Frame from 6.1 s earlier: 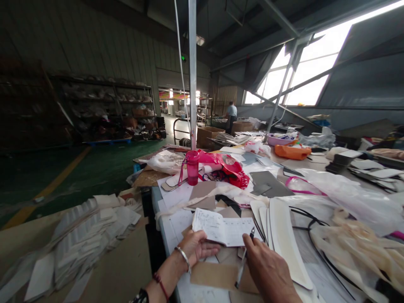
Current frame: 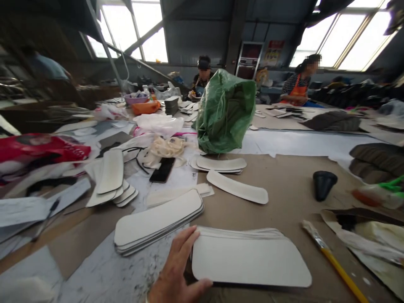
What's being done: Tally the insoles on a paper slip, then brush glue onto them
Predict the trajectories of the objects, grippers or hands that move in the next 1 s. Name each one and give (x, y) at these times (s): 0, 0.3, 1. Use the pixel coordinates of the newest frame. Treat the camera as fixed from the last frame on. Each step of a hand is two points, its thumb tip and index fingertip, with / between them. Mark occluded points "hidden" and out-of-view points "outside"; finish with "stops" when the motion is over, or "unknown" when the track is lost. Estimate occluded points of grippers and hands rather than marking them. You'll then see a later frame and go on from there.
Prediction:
yellow-handled glue brush: hidden (265, 269) (296, 278)
left hand: (202, 276)/(199, 234) (210, 288)/(200, 239) (206, 281)/(200, 240)

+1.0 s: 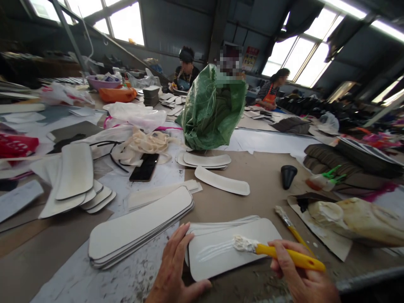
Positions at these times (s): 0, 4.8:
yellow-handled glue brush: (278, 253) (279, 268)
bunch of white fabric strips: (162, 194) (152, 260)
left hand: (200, 273)/(193, 235) (181, 263)/(176, 266)
right hand: (275, 246)/(271, 243) (262, 263)/(270, 278)

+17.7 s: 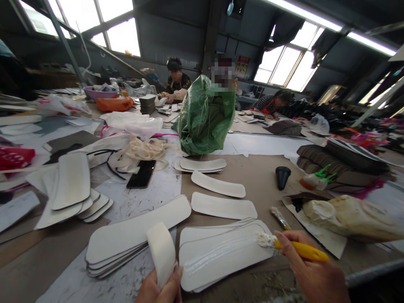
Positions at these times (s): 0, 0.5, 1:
yellow-handled glue brush: (292, 247) (262, 258) (219, 272)

